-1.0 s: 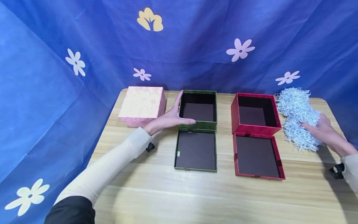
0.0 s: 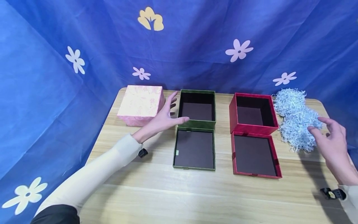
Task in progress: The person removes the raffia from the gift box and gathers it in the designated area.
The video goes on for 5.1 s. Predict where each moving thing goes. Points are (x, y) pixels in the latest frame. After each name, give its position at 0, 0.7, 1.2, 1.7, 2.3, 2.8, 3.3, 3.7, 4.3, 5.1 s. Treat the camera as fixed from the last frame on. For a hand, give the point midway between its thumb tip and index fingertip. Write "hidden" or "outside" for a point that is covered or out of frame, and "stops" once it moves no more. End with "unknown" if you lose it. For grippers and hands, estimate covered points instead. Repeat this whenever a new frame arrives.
pink patterned box lid: (140, 102) (140, 102) (140, 102) (140, 102) (139, 102) (139, 102) (138, 99) (135, 96) (134, 104) (130, 110)
left hand: (173, 103) (154, 108) (126, 102) (110, 96) (116, 94) (116, 94) (114, 91) (110, 87) (105, 95) (97, 111)
right hand: (306, 122) (256, 124) (208, 115) (162, 104) (149, 98) (148, 99) (147, 96) (146, 93) (146, 98) (143, 111)

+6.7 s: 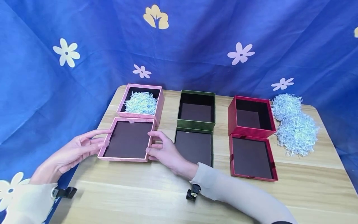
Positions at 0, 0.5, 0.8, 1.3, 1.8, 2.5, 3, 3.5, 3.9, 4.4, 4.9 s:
bunch of light blue raffia: (141, 103) (141, 103) (141, 103) (141, 103) (141, 103) (141, 103) (134, 104) (132, 104) (134, 104) (136, 102) (141, 98)
left hand: (95, 138) (102, 140) (104, 140) (101, 134) (102, 105) (120, 97) stops
right hand: (137, 143) (140, 146) (141, 147) (141, 142) (141, 103) (125, 94) (121, 101) (121, 103) (123, 98) (125, 92) (130, 85)

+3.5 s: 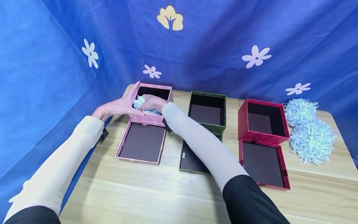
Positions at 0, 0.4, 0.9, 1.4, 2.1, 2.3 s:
bunch of light blue raffia: (142, 104) (144, 104) (147, 102) (152, 98) (177, 94) (190, 91)
right hand: (130, 103) (132, 97) (134, 91) (140, 85) (164, 76) (178, 73)

